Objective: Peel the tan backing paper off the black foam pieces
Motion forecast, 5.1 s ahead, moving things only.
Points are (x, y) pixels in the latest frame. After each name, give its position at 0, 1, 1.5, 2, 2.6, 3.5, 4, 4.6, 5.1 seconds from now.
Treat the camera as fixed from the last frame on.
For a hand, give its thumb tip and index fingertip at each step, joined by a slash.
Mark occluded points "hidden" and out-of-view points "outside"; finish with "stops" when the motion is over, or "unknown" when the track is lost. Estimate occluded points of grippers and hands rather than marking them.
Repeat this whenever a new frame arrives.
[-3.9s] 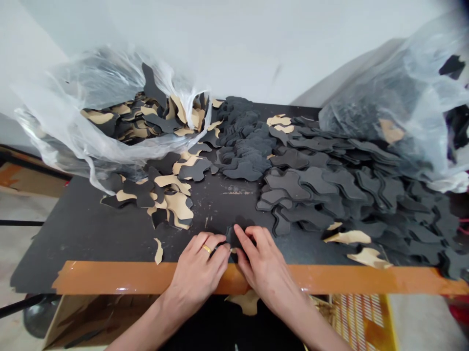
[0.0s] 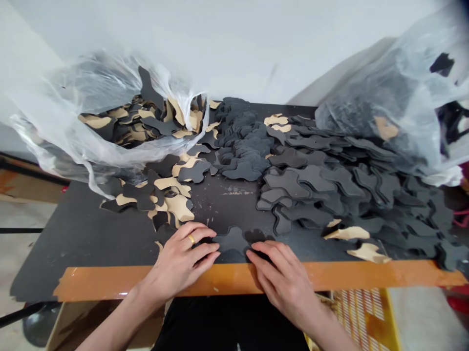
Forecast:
black foam piece: (234, 243) (294, 214) (294, 214) (294, 214) (294, 214) (294, 214) (294, 214) (294, 214) hidden
thin dark grey cutout: hidden hidden hidden hidden (229, 199) (225, 238) (230, 247) stops
black foam piece: hidden hidden hidden hidden hidden (193, 166) (194, 172) (257, 290) (294, 271)
left hand: (216, 250)/(219, 250) (217, 248)/(226, 247) (217, 186)/(224, 182) (228, 177)/(232, 177) (214, 198)/(219, 199) (187, 170)/(193, 163) (197, 178)/(193, 184) (260, 289)/(245, 273) (249, 338)/(241, 323)
right hand: (260, 265)/(249, 254) (335, 214)/(345, 193) unknown

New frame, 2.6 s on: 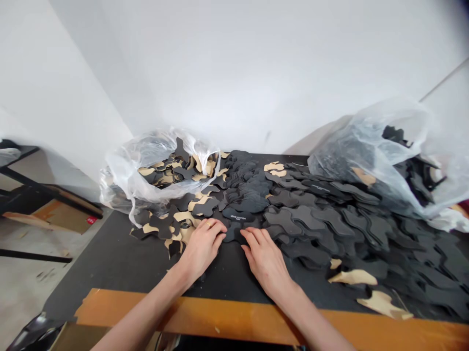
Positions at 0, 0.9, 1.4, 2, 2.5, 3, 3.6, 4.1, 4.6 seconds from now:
thin dark grey cutout: (233, 232) (229, 270) (233, 279) stops
black foam piece: hidden (206, 203) (207, 207) (253, 320) (285, 300) hidden hidden hidden hidden
black foam piece: hidden hidden hidden hidden hidden hidden (191, 207) (237, 273) (241, 297)
left hand: (220, 231)/(225, 232) (200, 206)/(206, 200) (209, 213)/(205, 217) (256, 317)/(244, 303) outside (209, 262)/(216, 255) (202, 203)/(201, 198) (230, 279)/(241, 263) (234, 293)/(242, 299)
right hand: (246, 245)/(239, 233) (250, 277)/(241, 272) (250, 280)/(242, 271) (261, 324)/(265, 329) (303, 313)/(298, 293) (306, 253)/(299, 241) (276, 333)/(265, 333) (245, 285)/(240, 270) (252, 297)/(241, 299)

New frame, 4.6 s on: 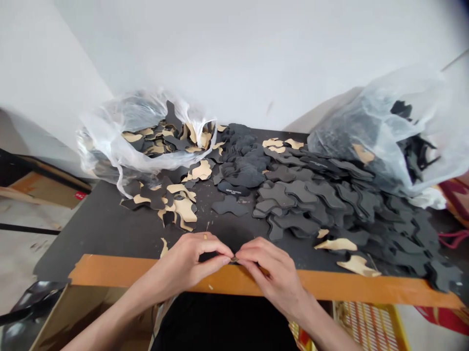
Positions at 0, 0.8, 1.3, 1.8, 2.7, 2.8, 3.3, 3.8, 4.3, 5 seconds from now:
black foam piece: (234, 259) (236, 278) (231, 240) (230, 235) stops
tan backing paper: hidden (236, 269) (233, 256) (230, 246) stops
left hand: (229, 256)/(235, 261) (230, 266)/(231, 272) (226, 255)/(229, 246) (224, 245)/(230, 237) (222, 244)/(230, 234) stops
right hand: (245, 260)/(235, 261) (250, 280)/(240, 284) (239, 243)/(232, 231) (235, 238)/(232, 233) (237, 248)/(231, 235) stops

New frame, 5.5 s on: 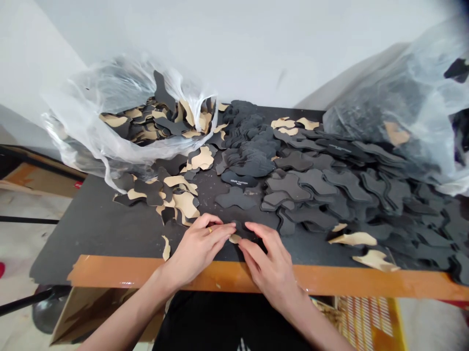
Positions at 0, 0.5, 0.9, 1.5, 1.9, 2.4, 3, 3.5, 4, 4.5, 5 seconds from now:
black foam piece: (240, 230) (239, 229) (233, 235) (237, 237) (237, 235) (235, 234) (238, 234) (244, 238) (244, 240) (240, 235) (239, 232)
tan backing paper: (234, 239) (233, 235) (229, 257) hidden hidden hidden hidden hidden hidden hidden hidden
left hand: (226, 235)/(237, 227) (226, 229)/(234, 225) (228, 238)/(233, 225) (224, 244)/(235, 241) (220, 248)/(231, 243) (219, 248)/(224, 244) (231, 238)/(235, 213) (241, 243)/(237, 242) (240, 243)/(236, 242) (238, 239)/(233, 238) (236, 241)/(229, 228)
right hand: (248, 245)/(237, 238) (241, 237)/(234, 231) (248, 263)/(242, 268) (257, 251)/(245, 244) (258, 252)/(246, 246) (255, 249)/(249, 242) (254, 246)/(251, 235) (251, 245)/(252, 238) (250, 244)/(256, 241) (251, 240)/(255, 241) (254, 235)/(262, 237)

